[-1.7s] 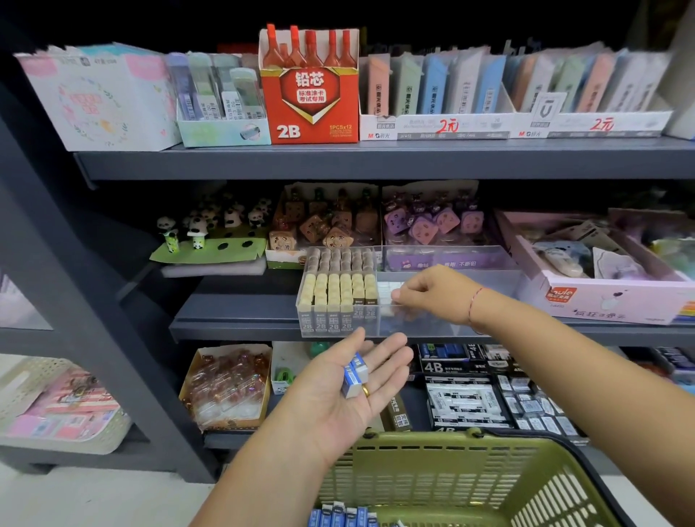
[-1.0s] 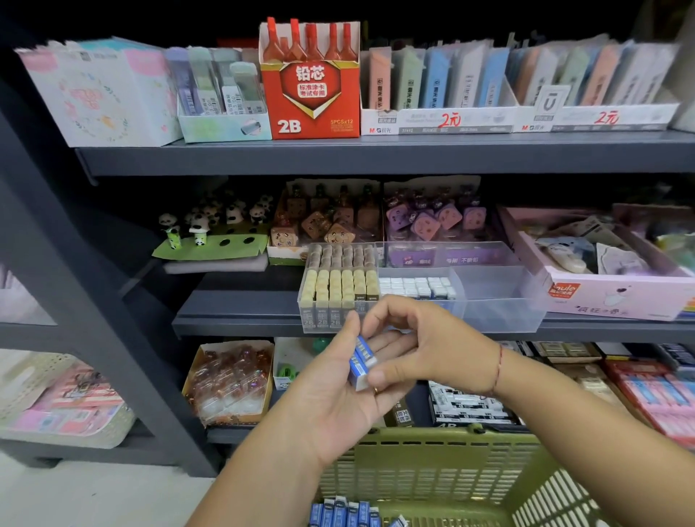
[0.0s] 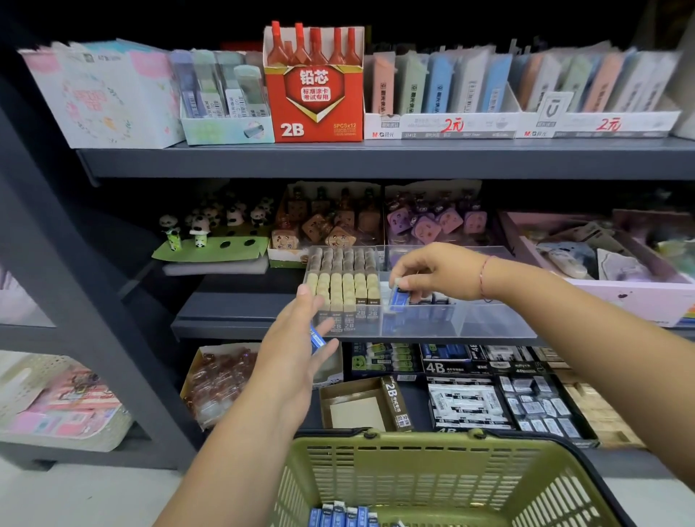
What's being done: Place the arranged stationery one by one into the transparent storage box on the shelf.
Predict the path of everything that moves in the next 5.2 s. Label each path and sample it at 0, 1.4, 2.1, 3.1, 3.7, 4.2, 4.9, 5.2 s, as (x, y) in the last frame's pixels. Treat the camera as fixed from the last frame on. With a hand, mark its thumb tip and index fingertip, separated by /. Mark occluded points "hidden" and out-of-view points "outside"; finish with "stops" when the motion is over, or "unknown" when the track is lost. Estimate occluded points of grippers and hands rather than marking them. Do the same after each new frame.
small white eraser in blue sleeve: (400, 297) (389, 317) stops
small white eraser in blue sleeve: (316, 340) (327, 341) (406, 295) (405, 314) stops
left hand: (307, 284)/(321, 290) (313, 290)/(343, 300) (389, 304)/(379, 283) (377, 329)/(348, 286) stops
right hand: (396, 282)/(394, 288) (386, 296)/(382, 293) (405, 298)/(410, 315) (404, 282)/(409, 304) (399, 295)/(411, 309) stops

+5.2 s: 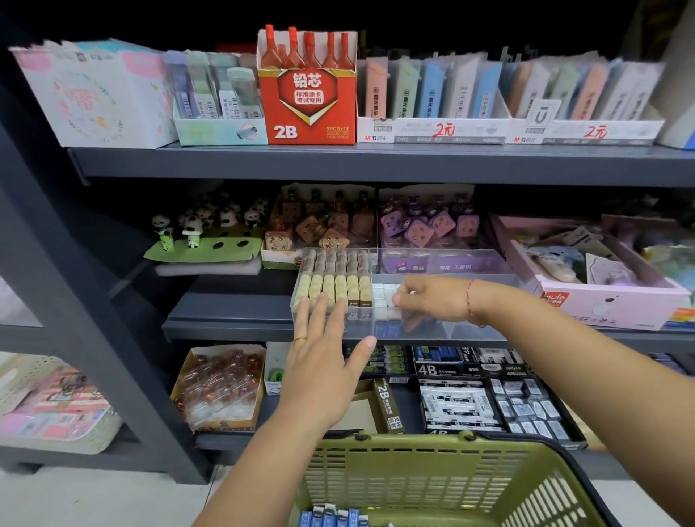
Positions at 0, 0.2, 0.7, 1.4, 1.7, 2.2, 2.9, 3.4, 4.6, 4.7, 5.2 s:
bunch of blue-sleeved erasers: (333, 517) (333, 517) (333, 517) (333, 517) (333, 517) (327, 507) (321, 510) (317, 512) (407, 512) (411, 502) (403, 473)
left hand: (369, 332)/(340, 288) (368, 333)/(339, 289) (353, 341)/(334, 300) (283, 455)/(268, 460) (283, 454)/(268, 467) (284, 454)/(270, 468) (284, 453)/(271, 466) (285, 454)/(271, 466) (383, 392)/(413, 412) (390, 381)/(418, 396) (409, 371)/(431, 378)
right hand: (390, 297)/(400, 311) (389, 296)/(401, 318) (402, 287)/(415, 295) outside (361, 515)/outside (328, 512)/outside (314, 514)/(337, 526) (312, 510)/(338, 526) (375, 409)/(360, 428) (384, 381)/(362, 409) (422, 351)/(387, 375)

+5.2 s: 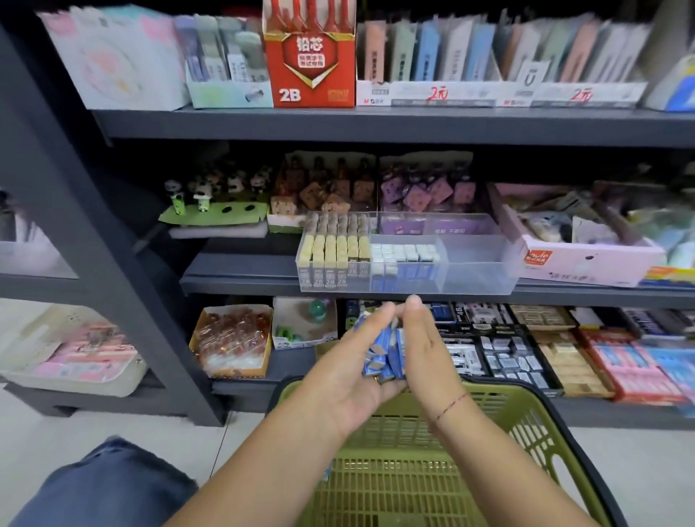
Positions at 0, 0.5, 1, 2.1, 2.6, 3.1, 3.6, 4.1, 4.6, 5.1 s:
bunch of blue-sleeved erasers: (383, 350) (368, 331) (349, 316) (350, 313) stops
small white eraser in blue sleeve: hidden (391, 319) (415, 243) (394, 253) (406, 248) (395, 252) stops
left hand: (399, 308)/(418, 314) (378, 282)/(391, 303) (350, 268)/(357, 289) (349, 268)/(354, 287) (348, 266)/(355, 287) stops
right hand: (411, 293)/(381, 317) (391, 333)/(383, 323) (421, 245)/(416, 239) (392, 246)/(390, 242) (403, 248)/(399, 245) (392, 240)/(390, 243) (391, 249)/(390, 248) (389, 253)/(386, 251) (383, 253)/(390, 251) (387, 253)/(394, 252)

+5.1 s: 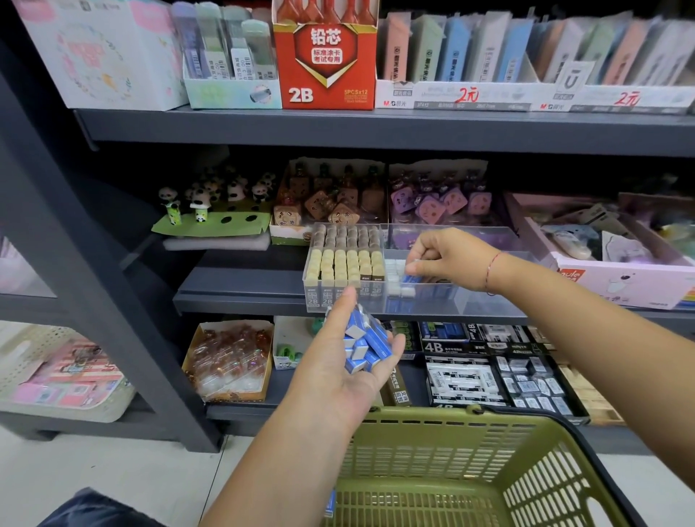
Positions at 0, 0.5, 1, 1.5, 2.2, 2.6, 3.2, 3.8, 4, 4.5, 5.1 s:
bunch of blue-sleeved erasers: (365, 340) (362, 339) (363, 341) (367, 341) (380, 336) (392, 347) (384, 339) (383, 338) (382, 338) (380, 337) (369, 338)
small white eraser in blue sleeve: hidden hidden hidden hidden hidden (416, 326) (437, 265) (424, 281) (425, 292) hidden hidden
small white eraser in blue sleeve: hidden hidden hidden hidden hidden hidden (397, 346) (397, 346) (396, 346) (396, 338) (444, 249)
left hand: (361, 286)/(370, 308) (358, 286)/(368, 310) (359, 288)/(368, 311) (363, 287)/(374, 311) (379, 287)/(401, 300) (402, 299)/(424, 306) (387, 291)/(405, 313) (386, 290)/(403, 314) (385, 290)/(402, 313) (388, 290)/(417, 306) (389, 308)/(391, 313)
right hand: (404, 271)/(412, 270) (410, 265)/(414, 270) (404, 270)/(421, 279) (403, 279)/(414, 286) (385, 328)/(370, 298) (401, 344)/(380, 313) (421, 275)/(426, 271) (409, 267)/(427, 287) (413, 266)/(428, 273) (379, 357)/(389, 328) (442, 250)/(438, 241)

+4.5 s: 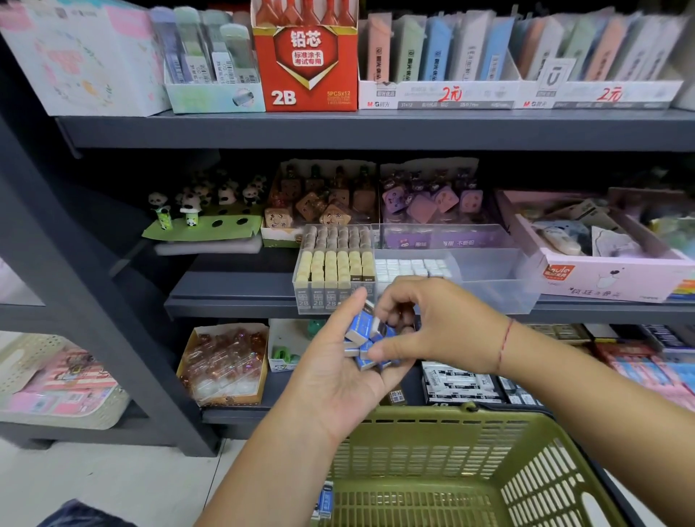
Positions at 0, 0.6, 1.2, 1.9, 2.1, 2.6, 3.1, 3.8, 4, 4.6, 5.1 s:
bunch of blue-sleeved erasers: (368, 338) (357, 339) (358, 339) (360, 341) (359, 346) (358, 351) (357, 349) (361, 350) (362, 349) (376, 347) (369, 342)
small white eraser in blue sleeve: (384, 339) (433, 248) (412, 278) hidden hidden hidden hidden hidden hidden hidden hidden
small white eraser in blue sleeve: hidden (372, 325) (372, 325) (374, 321) (376, 325) (429, 245) (410, 270) hidden hidden hidden hidden
small white eraser in blue sleeve: hidden hidden hidden hidden hidden hidden hidden hidden hidden (389, 328) (446, 242)
left hand: (375, 291)/(405, 306) (377, 308)/(379, 314) (376, 307)/(376, 310) (378, 305)/(385, 306) (376, 314)/(384, 317) (377, 323)/(386, 328) (379, 322)/(382, 327) (381, 321)/(387, 326) (383, 319)/(387, 323) (391, 303)/(408, 306) (377, 300)/(391, 315)
right hand: (367, 358)/(377, 329) (431, 250)/(427, 240) (404, 268)/(419, 283) (369, 322)/(371, 312) (364, 333)/(375, 323) (428, 244)/(434, 237) (415, 269)/(414, 263) (411, 268)/(422, 280) (410, 267)/(424, 279) (376, 349)/(363, 314) (442, 243)/(443, 234)

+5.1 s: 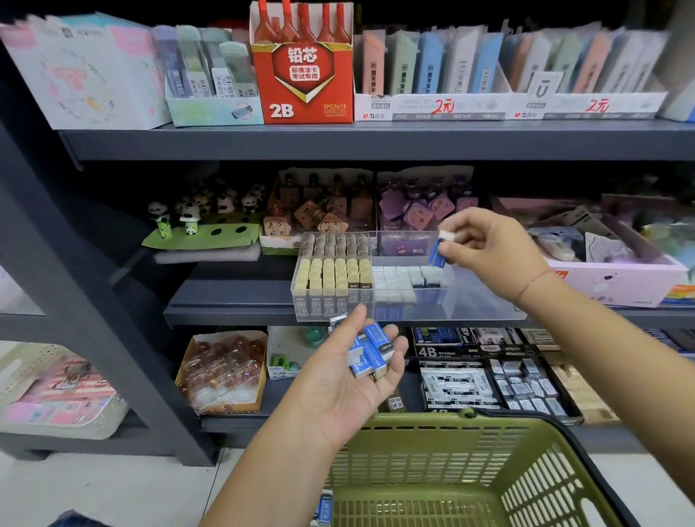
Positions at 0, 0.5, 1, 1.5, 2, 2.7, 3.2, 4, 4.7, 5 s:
small white eraser in blue sleeve: (441, 249) (420, 288) hidden hidden hidden hidden hidden hidden hidden hidden
small white eraser in blue sleeve: (378, 339) (377, 339) (377, 339) (381, 332) (433, 264) (419, 283) hidden hidden hidden hidden
small white eraser in blue sleeve: hidden hidden hidden (374, 353) (366, 350) (366, 349) (365, 350) (393, 327) (421, 274) (421, 274)
left hand: (374, 307)/(388, 321) (374, 308)/(386, 321) (373, 309)/(386, 321) (378, 312)/(397, 316) (377, 319)/(386, 325) (375, 316)/(385, 324) (372, 315)/(383, 325) (384, 311)/(400, 313) (372, 308)/(370, 337) (372, 308)/(372, 337)
right hand: (437, 250)/(439, 241) (412, 279)/(418, 283) (419, 275)/(424, 293) (382, 354)/(366, 321) (423, 258)/(426, 253) (418, 283)/(416, 279) (416, 270)/(419, 289) (388, 326)/(377, 305) (420, 273)/(414, 264) (421, 266)/(416, 263)

